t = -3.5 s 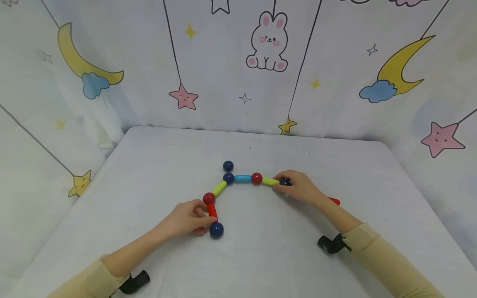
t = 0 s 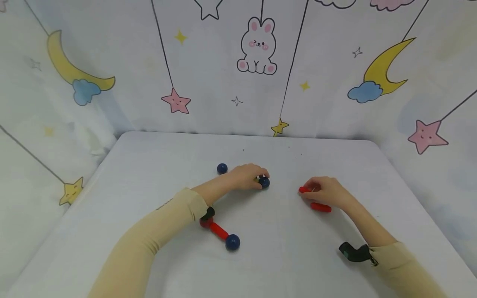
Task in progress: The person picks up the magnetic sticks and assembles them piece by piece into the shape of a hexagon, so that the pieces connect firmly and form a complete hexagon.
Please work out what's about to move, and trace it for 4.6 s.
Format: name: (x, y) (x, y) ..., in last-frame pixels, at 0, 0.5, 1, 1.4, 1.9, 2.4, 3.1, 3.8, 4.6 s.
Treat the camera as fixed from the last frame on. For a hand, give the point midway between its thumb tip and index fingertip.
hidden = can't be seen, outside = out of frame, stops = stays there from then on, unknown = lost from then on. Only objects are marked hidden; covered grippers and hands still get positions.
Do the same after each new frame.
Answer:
multicolored chain of magnetic sticks and balls: (218, 192) (217, 192) (214, 193) (212, 194) (208, 195) (205, 196) (207, 194) (207, 193) (209, 189)
red magnetic stick: (308, 191) (273, 196) (265, 196) (266, 197) (257, 199) (253, 200) (254, 197) (256, 191) (260, 194)
dark blue magnetic ball: (222, 169) (222, 169) (222, 169) (222, 169) (222, 169) (228, 167) (272, 189) (267, 200) (269, 200)
red magnetic stick: (321, 207) (321, 207) (321, 207) (321, 207) (321, 207) (321, 207) (321, 207) (321, 207) (300, 209)
left hand: (267, 183) (265, 184) (262, 185) (266, 194) (255, 195) (253, 196) (254, 195) (254, 191) (268, 201)
right hand: (305, 193) (272, 194) (270, 197) (275, 190) (242, 163) (226, 171) (270, 189) (266, 201) (292, 202)

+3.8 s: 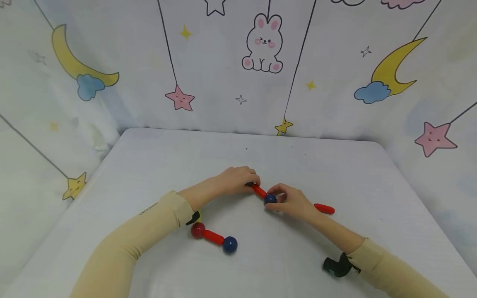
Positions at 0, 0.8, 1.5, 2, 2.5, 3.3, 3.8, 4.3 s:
red magnetic stick: (324, 209) (304, 211) (286, 213) (280, 216) (276, 217) (263, 216) (261, 217) (259, 217)
left hand: (257, 190) (271, 201) (270, 200) (268, 198) (227, 247) (249, 238) (251, 237) (249, 232)
right hand: (269, 201) (295, 203) (287, 213) (280, 208) (275, 214) (266, 216) (264, 217) (262, 218)

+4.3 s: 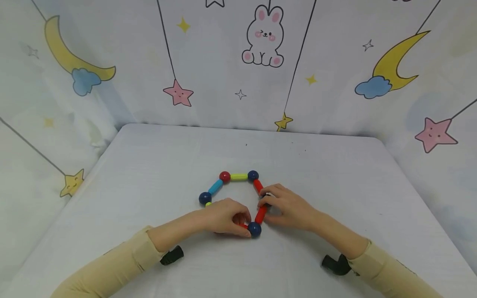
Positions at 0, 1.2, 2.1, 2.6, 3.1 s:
multicolored chain of magnetic sticks and balls: (215, 187) (227, 183) (230, 181) (230, 179) (232, 176)
red magnetic stick: (259, 187) (268, 184) (272, 185) (272, 184) (273, 180)
dark blue magnetic ball: (267, 199) (278, 197) (281, 197) (281, 196) (283, 191)
red magnetic stick: (261, 214) (272, 211) (274, 211) (275, 210) (277, 205)
left hand: (250, 228) (226, 189) (227, 188) (230, 185) (232, 182)
right hand: (263, 215) (273, 214) (276, 193) (276, 191) (277, 187)

